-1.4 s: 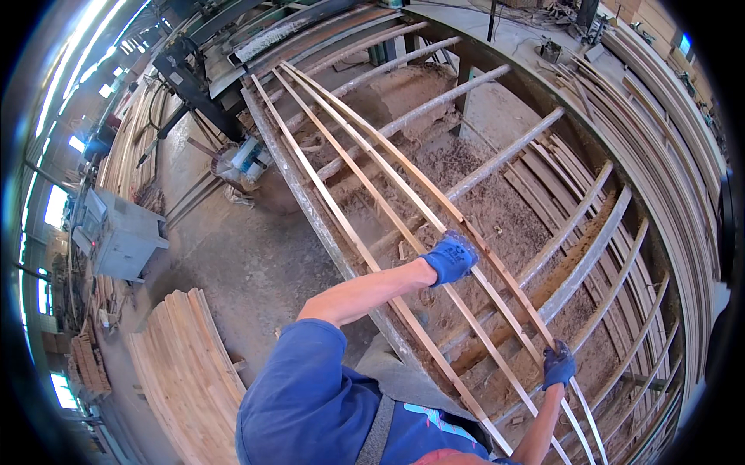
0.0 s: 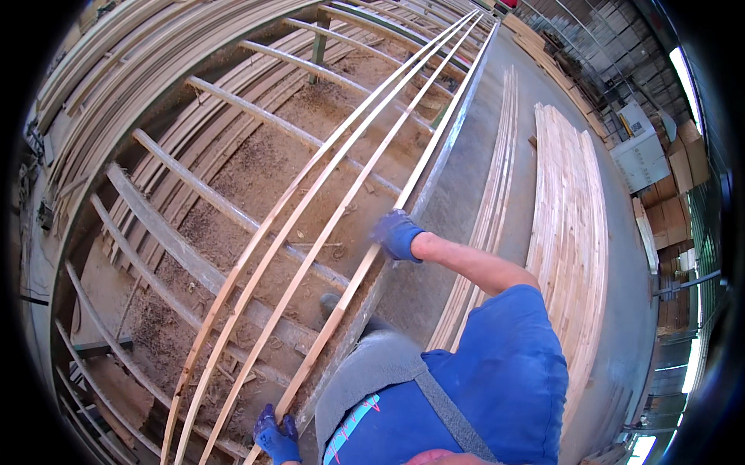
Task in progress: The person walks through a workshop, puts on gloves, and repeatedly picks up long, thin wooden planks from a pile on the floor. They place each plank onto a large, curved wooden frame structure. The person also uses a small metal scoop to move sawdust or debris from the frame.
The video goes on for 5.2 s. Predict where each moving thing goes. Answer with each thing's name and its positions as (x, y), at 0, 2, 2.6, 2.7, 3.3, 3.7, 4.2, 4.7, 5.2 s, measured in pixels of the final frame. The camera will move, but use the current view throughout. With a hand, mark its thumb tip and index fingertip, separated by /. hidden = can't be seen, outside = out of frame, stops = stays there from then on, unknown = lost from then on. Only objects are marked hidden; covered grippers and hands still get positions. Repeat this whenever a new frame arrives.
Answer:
thin wooden strip: (367, 263) (319, 242) (333, 244) (324, 249) (262, 363) (226, 418) outside stops
thin wooden strip: (332, 223) (316, 216) (195, 333) stops
thin wooden strip: (298, 213) (298, 213) (298, 213) (298, 213) (298, 213) (298, 213) outside outside (173, 461)
thin wooden strip with bark marks: (279, 207) (279, 207) (279, 207) (279, 207) (279, 207) (279, 207) outside outside (164, 462)
left hand: (288, 418)/(271, 409) (232, 383)/(221, 375) (233, 377)/(222, 369) (235, 383)/(220, 374) (257, 406)/(239, 405) (255, 424)/(243, 423) outside outside outside
right hand: (384, 242)/(380, 240) (339, 225)/(336, 223) (350, 222)/(347, 224) (344, 226)/(341, 226) (354, 222)/(345, 217) (294, 295)/(278, 284) outside/(172, 464) outside/(167, 461) (174, 460)/(166, 455)

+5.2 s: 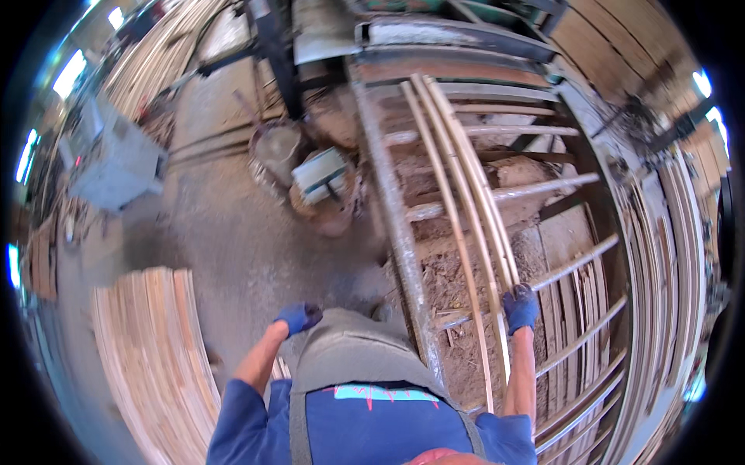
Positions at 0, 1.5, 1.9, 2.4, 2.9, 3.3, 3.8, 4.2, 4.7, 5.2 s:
thin wooden strip: (506, 287) hidden hidden hidden hidden outside stops
thin wooden strip with bark marks: (517, 281) hidden hidden hidden hidden outside stops
long wide wooden plank: hidden (193, 439) (193, 439) (213, 372) (211, 403) (217, 449) outside outside outside outside
left hand: (318, 317)/(316, 314) (242, 374)/(245, 373) (273, 368)/(277, 364) (254, 272)/(262, 268) (237, 298)/(244, 298) (216, 386)/(221, 378) (253, 294)/(259, 288) (283, 337)/(296, 328) (335, 399)/(345, 391) (332, 340)/(336, 334)
right hand: (508, 294)/(515, 290) (275, 266)/(275, 261) (197, 269)/(198, 259) (187, 276)/(187, 267) (179, 288)/(182, 283) (193, 304)/(201, 303) (276, 427)/(287, 417) (316, 457)/(325, 446) outside outside

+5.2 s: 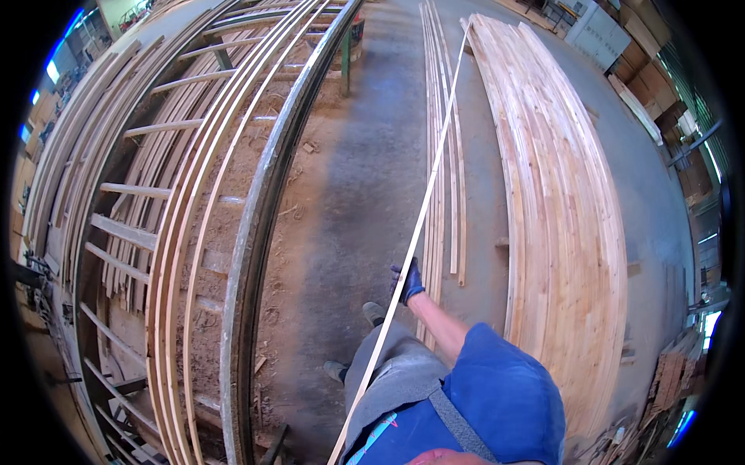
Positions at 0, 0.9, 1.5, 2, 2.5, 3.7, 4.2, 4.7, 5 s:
long wide wooden plank: (419, 227) (426, 204) (323, 229) (191, 270) (172, 234) (110, 299) stops
left hand: outside outside outside outside outside (114, 388)/(104, 375) unknown
right hand: (415, 256)/(391, 266) (424, 255)/(400, 271) (325, 270)/(302, 287) (212, 281)/(199, 286) (175, 257)/(170, 262) (175, 361)/(180, 358) (216, 416)/(218, 414) outside outside

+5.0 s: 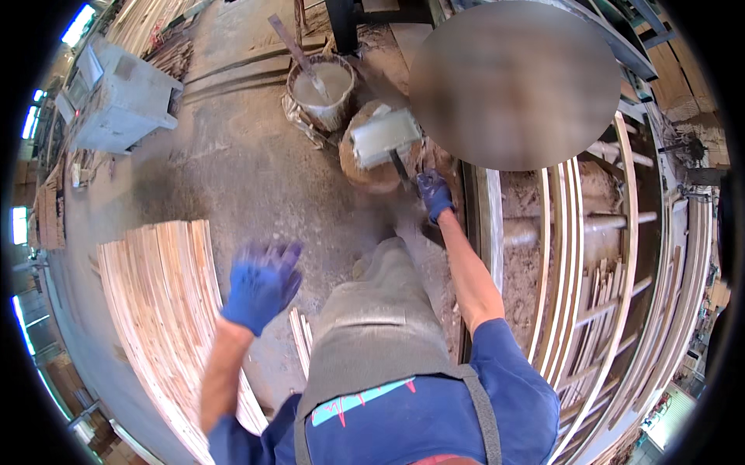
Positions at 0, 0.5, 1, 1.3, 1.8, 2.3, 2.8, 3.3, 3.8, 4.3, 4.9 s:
teal metal glue applicator box with handle: (385, 137) (380, 128) (545, 95) (618, 292) (603, 149) (556, 36) (609, 284) (558, 432) outside outside outside
left hand: (293, 286)/(293, 259) (297, 369)/(304, 368) (285, 274)/(289, 272) (335, 320)/(334, 325) (338, 285)/(341, 288) (327, 285)/(330, 287) (342, 296)/(345, 296) (363, 366)/(363, 362) (360, 446)/(359, 440) outside outside
right hand: (412, 177)/(415, 172) (384, 150)/(388, 155) (523, 140)/(511, 142) (601, 301)/(592, 303) (596, 179)/(590, 190) (554, 65)/(552, 71) (586, 294)/(584, 290) (542, 436)/(542, 433) outside outside outside

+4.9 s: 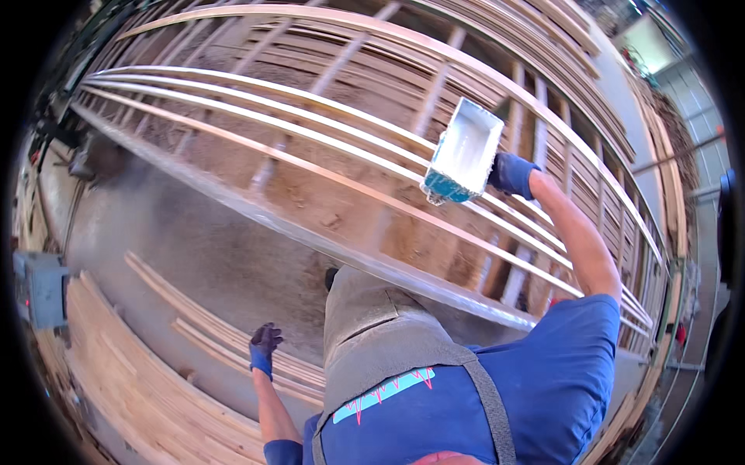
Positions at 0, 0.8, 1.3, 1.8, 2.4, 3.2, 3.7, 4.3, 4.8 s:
teal metal glue applicator box with handle: (464, 151) (610, 267) (632, 293) (647, 309) (653, 319) (655, 319) (649, 309) (631, 285) (595, 246)
left hand: (268, 328)/(272, 325) (465, 397)/(462, 394) (514, 420)/(509, 418) (556, 398)/(553, 396) (573, 404)/(569, 403) (597, 392)/(593, 393) (577, 401)/(575, 400) (547, 416)/(543, 415) (512, 425)/(511, 423)
right hand: (492, 182)/(489, 180) (616, 284)/(614, 279) (633, 303)/(630, 300) (649, 318)/(648, 314) (653, 325)/(652, 322) (655, 325)/(655, 323) (649, 316)/(648, 311) (629, 294)/(626, 291) (593, 260)/(591, 260)

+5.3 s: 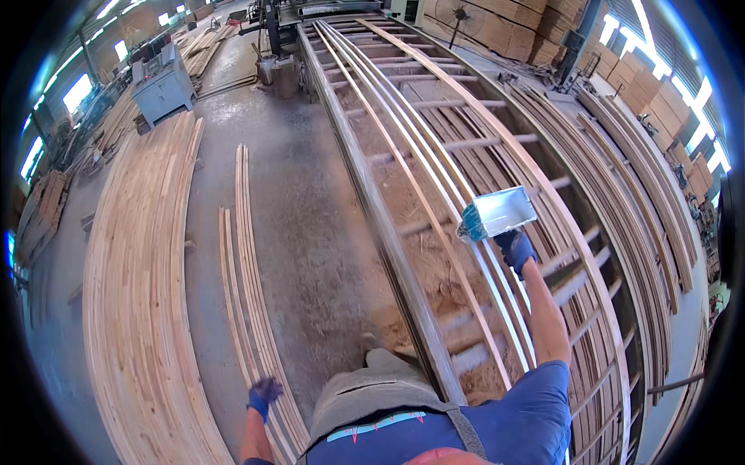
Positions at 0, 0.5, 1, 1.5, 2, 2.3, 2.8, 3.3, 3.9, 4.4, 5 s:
teal metal glue applicator box with handle: (498, 214) (421, 96) (375, 55) (356, 33) (340, 21) (334, 16) (316, 10) (294, 46) (292, 54) (292, 48) (292, 48)
left hand: (268, 376)/(274, 377) (261, 284)/(265, 289) (249, 166)/(251, 170) (254, 134)/(256, 139) (258, 88)/(260, 93) (263, 77)/(263, 81) (258, 80)/(259, 81) (243, 79)/(245, 82) (241, 81)/(241, 85) (276, 51)/(278, 54) (315, 23)/(318, 26)
right hand: (495, 245)/(496, 242) (422, 108)/(425, 118) (375, 64)/(377, 67) (355, 39)/(358, 42) (340, 25)/(341, 26) (332, 19)/(333, 21) (318, 13)/(318, 14) (295, 51)/(298, 53) (293, 59)/(297, 62) (322, 32)/(328, 28) (346, 36)/(356, 35)

